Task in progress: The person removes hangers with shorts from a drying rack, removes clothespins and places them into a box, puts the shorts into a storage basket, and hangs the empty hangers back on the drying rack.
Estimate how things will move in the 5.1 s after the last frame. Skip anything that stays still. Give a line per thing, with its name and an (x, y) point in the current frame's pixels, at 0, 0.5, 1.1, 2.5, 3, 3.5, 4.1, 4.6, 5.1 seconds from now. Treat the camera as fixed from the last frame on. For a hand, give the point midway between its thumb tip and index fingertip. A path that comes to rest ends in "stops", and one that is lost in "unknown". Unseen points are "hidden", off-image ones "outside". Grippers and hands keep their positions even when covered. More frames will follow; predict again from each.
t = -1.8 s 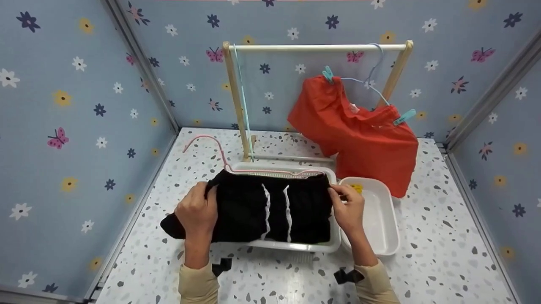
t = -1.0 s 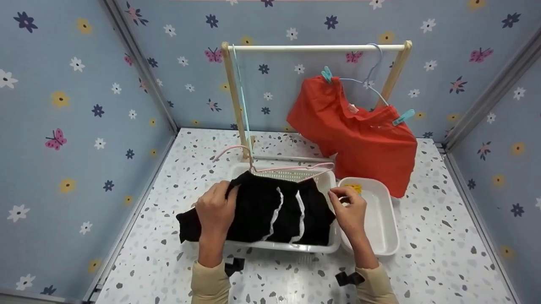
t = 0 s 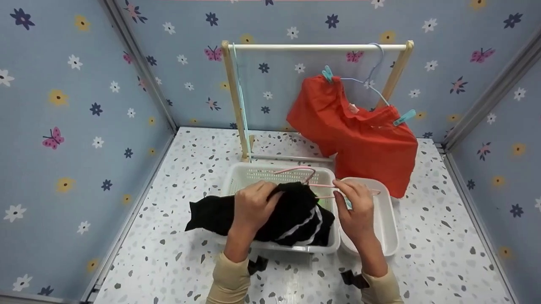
black shorts with white drawstrings: (272, 215) (278, 215) (286, 213) stops
pink wire hanger: (311, 187) (329, 188) (342, 189) (325, 187) (328, 187) (339, 187) (345, 183) (346, 180) (350, 174)
left hand: (273, 185) (291, 183) (309, 182) (274, 185) (270, 186) (262, 181) (248, 181) (236, 184) (242, 186)
right hand: (328, 182) (346, 186) (376, 190) (369, 202) (373, 203) (384, 204) stops

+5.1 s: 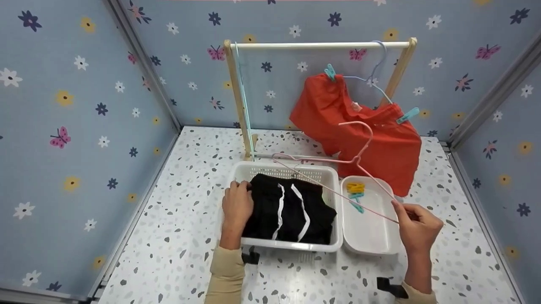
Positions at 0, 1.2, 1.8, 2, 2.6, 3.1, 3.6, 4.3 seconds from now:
pink wire hanger: (353, 172) (363, 140) (339, 141) (330, 139) (310, 119) (290, 104) (282, 97) (273, 96)
left hand: (245, 184) (250, 194) (228, 171) (221, 158) (224, 108) (224, 85) (229, 78) (233, 86)
right hand: (390, 202) (376, 198) (354, 191) (344, 188) (320, 163) (296, 144) (285, 136) (274, 130)

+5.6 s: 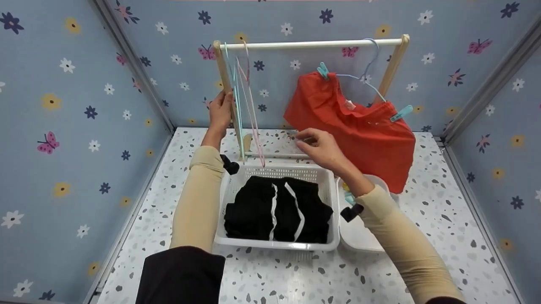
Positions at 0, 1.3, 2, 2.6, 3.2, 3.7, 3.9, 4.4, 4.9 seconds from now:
red shorts: (356, 132) (350, 131) (344, 130) (338, 128) (325, 132) (315, 144) (311, 147) (301, 167) (285, 181)
blue wire hanger: (362, 82) (359, 82) (349, 81) (348, 74) (341, 77) (331, 87) (326, 92) (314, 115) (296, 136)
teal clothespin: (402, 113) (400, 114) (392, 112) (399, 110) (405, 115) (399, 124) (397, 128) (388, 141) (372, 154)
teal clothespin: (323, 70) (322, 70) (312, 69) (304, 62) (281, 65) (265, 77) (259, 85) (242, 115) (224, 136)
left hand: (224, 87) (224, 87) (225, 88) (224, 88) (224, 88) (224, 89) (222, 97) (177, 112) (171, 147)
right hand: (291, 137) (388, 112) (378, 113) (385, 111) (387, 117) (380, 125) (376, 128) (365, 140) (351, 154)

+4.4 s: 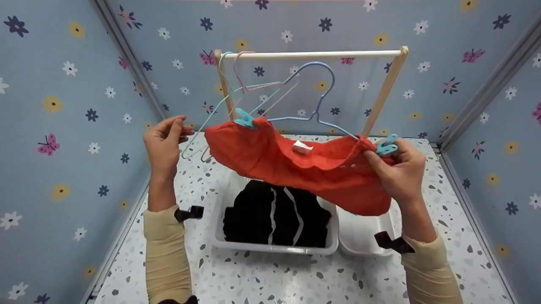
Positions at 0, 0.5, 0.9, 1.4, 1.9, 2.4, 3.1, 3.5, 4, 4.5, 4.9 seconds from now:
red shorts: (301, 171) (286, 183) (283, 194) (280, 203) (277, 210) (275, 215) stops
blue wire hanger: (314, 121) (298, 138) (291, 151) (284, 164) (282, 173) (283, 182) stops
teal clothespin: (386, 146) (370, 160) (359, 171) (344, 178) (334, 190) (326, 202) (323, 209) (330, 210) (339, 206) (350, 203) (363, 197)
teal clothespin: (244, 119) (228, 138) (225, 153) (225, 166) (228, 173) (232, 181) (232, 183) stops
left hand: (179, 116) (173, 150) (194, 157) (194, 172) (194, 181) (194, 188) (195, 189) stops
right hand: (363, 145) (350, 158) (340, 169) (328, 176) (324, 181) (321, 192) (322, 201) (331, 199) (336, 196) (347, 194) (359, 181)

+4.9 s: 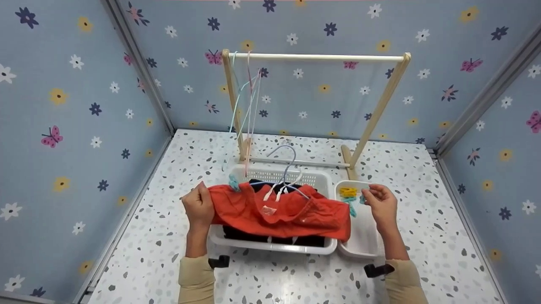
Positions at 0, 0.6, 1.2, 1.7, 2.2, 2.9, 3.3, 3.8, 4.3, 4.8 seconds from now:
blue wire hanger: (283, 183) (284, 184) (284, 183) (284, 184) (285, 184) (295, 184) (308, 189) (328, 193) stops
teal clothespin: (363, 198) (363, 179) (360, 188) (359, 199) stops
teal clothespin: (233, 183) (234, 183) (234, 184) (235, 184) (234, 184) (244, 183) (256, 188) (274, 199) (276, 200) (277, 202)
left hand: (198, 189) (199, 190) (199, 190) (199, 190) (199, 191) (204, 189) (212, 194) (226, 202) (230, 203) (230, 203)
right hand: (359, 183) (356, 173) (351, 183) (352, 185) (352, 181) (350, 160) (329, 172) (284, 191) (273, 199) (271, 199)

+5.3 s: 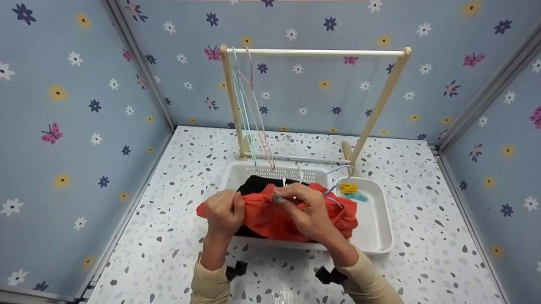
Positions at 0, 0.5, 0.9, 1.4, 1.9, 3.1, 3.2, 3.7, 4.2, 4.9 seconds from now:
blue wire hanger: (329, 192) (329, 189) (324, 174) (315, 185) (311, 183) (305, 183) stops
teal clothespin: (278, 198) (285, 195) (305, 187) (332, 185) (360, 183) (365, 179) (364, 181) (360, 190) (358, 193) hidden
left hand: (231, 198) (230, 196) (227, 193) (237, 196) (243, 187) (237, 193) stops
right hand: (271, 195) (284, 187) (304, 181) (330, 176) (357, 174) (357, 174) (356, 176) (355, 178) (356, 175) (332, 195)

